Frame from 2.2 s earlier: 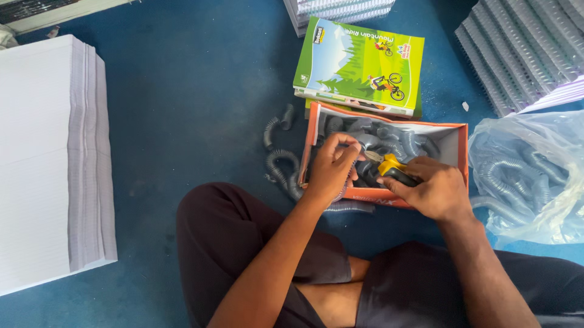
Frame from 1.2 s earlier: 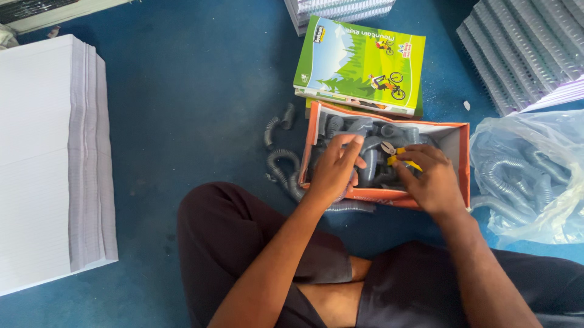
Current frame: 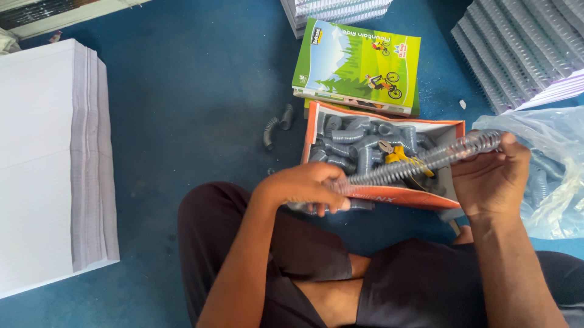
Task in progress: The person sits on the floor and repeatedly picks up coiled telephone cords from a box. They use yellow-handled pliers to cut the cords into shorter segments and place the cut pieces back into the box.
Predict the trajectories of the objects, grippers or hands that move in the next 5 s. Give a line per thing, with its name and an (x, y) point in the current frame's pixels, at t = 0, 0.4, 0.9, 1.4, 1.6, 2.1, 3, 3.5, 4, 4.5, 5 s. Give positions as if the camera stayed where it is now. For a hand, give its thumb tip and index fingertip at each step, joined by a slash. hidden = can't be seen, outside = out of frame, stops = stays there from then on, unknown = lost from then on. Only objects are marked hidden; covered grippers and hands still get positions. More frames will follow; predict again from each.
long gray spiral coil: (388, 173) (358, 170) (349, 173) (348, 170) (348, 171) (349, 172) (352, 169) (353, 169) (353, 168) (355, 168) (357, 166)
left hand: (347, 206)/(344, 197) (362, 169)/(363, 156) (371, 167)/(372, 168) (370, 174)/(373, 158) (372, 175)/(373, 156) (374, 173)/(376, 157) (369, 168)/(375, 161) (375, 167)/(375, 159) (371, 165)/(374, 159) (376, 166)/(374, 158) (372, 167)/(369, 152)
right hand: (509, 136)/(490, 146) (404, 165)/(406, 165) (385, 181)/(381, 170) (380, 184)/(378, 169) (382, 179)/(379, 171) (384, 178)/(383, 170) (391, 171)/(388, 169) (384, 175)/(381, 169) (390, 169)/(383, 168) (385, 174)/(383, 168) (382, 175)/(381, 169)

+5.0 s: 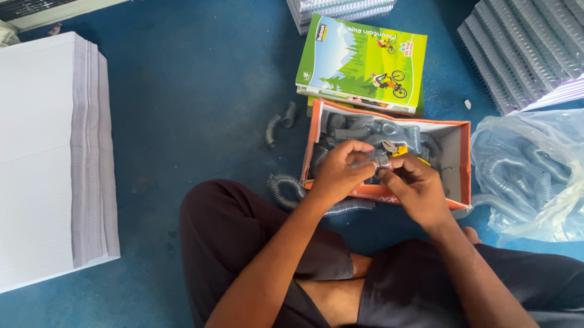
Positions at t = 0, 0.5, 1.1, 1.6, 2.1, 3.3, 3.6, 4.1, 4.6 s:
right hand: (384, 174)/(383, 169) (386, 173)/(387, 169) (383, 183)/(400, 141) (388, 179)/(392, 162) (378, 186)/(378, 165) (391, 177)/(392, 157) (383, 184)/(382, 159) (390, 180)/(390, 163) (385, 185)/(380, 161)

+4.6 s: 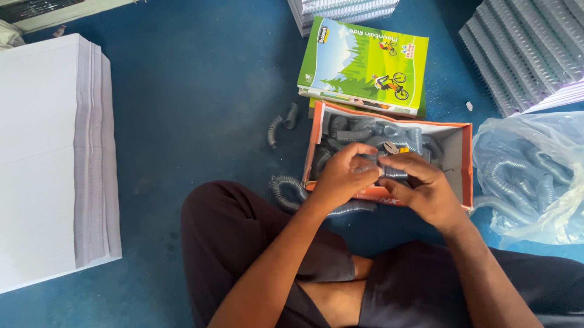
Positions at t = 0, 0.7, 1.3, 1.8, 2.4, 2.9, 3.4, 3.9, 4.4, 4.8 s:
left hand: (379, 173)/(376, 154) (379, 171)/(378, 153) (388, 178)/(383, 163) (382, 175)/(383, 165) (381, 172)/(384, 165) (381, 175)/(381, 165) (379, 171)/(385, 163) (381, 177)/(381, 168) stops
right hand: (387, 187)/(382, 163) (392, 182)/(390, 161) (394, 183)/(394, 164) (389, 186)/(390, 164) (400, 177)/(402, 158) (388, 190)/(385, 162) (399, 177)/(401, 159) (386, 190)/(382, 166) (396, 179)/(398, 161) (389, 188)/(386, 163)

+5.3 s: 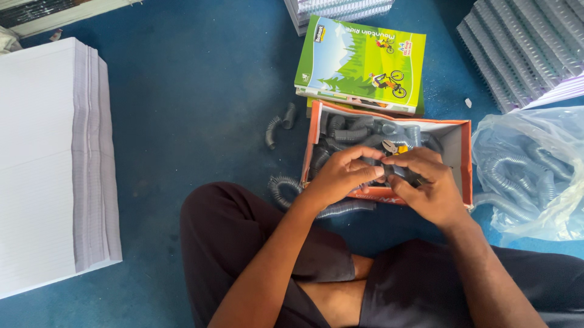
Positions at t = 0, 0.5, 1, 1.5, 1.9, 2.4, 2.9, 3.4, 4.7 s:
yellow-handled pliers: (402, 152) (402, 152) (402, 158) (403, 152) (389, 157) (387, 157) (387, 159) (386, 166) (398, 153)
long gray spiral coil: (360, 173) (355, 178) (345, 172) (342, 169) (345, 169) (347, 170) (348, 171) (350, 170) (359, 182)
left hand: (380, 171)/(383, 160) (370, 159)/(371, 157) (356, 147)/(356, 146) (348, 141)/(347, 140) (352, 141)/(348, 141) (355, 145)/(352, 143) (358, 145)/(355, 144) (356, 143)/(355, 142) (361, 146)/(370, 143)
right hand: (393, 181)/(389, 164) (397, 168)/(404, 144) (402, 179)/(409, 161) (403, 165)/(414, 155) (391, 173)/(397, 156) (389, 173)/(395, 158) (386, 174)/(394, 160) (380, 178)/(393, 165) (377, 189)/(379, 175)

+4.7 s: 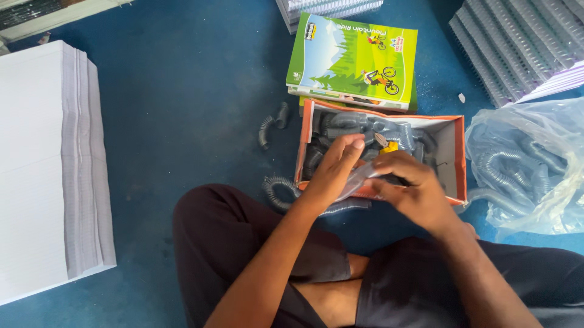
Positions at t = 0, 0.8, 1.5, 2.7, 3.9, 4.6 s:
long gray spiral coil: (354, 180) (359, 177) (353, 163) stops
left hand: (355, 144)/(364, 141) (370, 155)/(382, 168) (376, 165)/(376, 152) (372, 163)/(373, 155) (375, 166)/(375, 159) (371, 163)/(374, 157)
right hand: (372, 187)/(373, 173) (391, 180)/(391, 166) (388, 175)/(384, 165) (393, 164)/(388, 163) (384, 174)/(380, 167) (391, 168)/(386, 165)

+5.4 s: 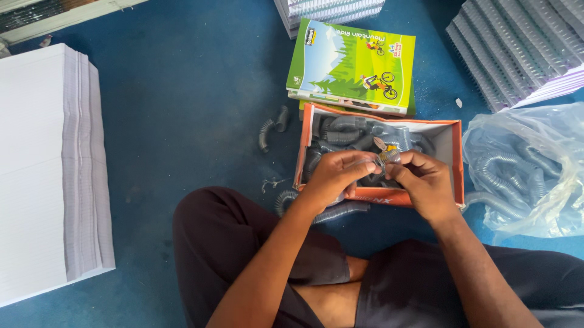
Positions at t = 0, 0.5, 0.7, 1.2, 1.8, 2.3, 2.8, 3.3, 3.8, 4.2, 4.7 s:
long gray spiral coil: (352, 168) (354, 167) (354, 167) (353, 167) (353, 168) (354, 168) (355, 168) (352, 170) (361, 167) stops
right hand: (391, 169)/(389, 165) (379, 179)/(376, 172) (379, 178)/(377, 169) (393, 168)/(389, 166) (385, 174)/(382, 167) (378, 179)/(376, 169) (379, 177)/(377, 169) (389, 170)/(387, 163) (378, 183)/(396, 140) (380, 184)/(381, 164) (379, 183)/(380, 159)

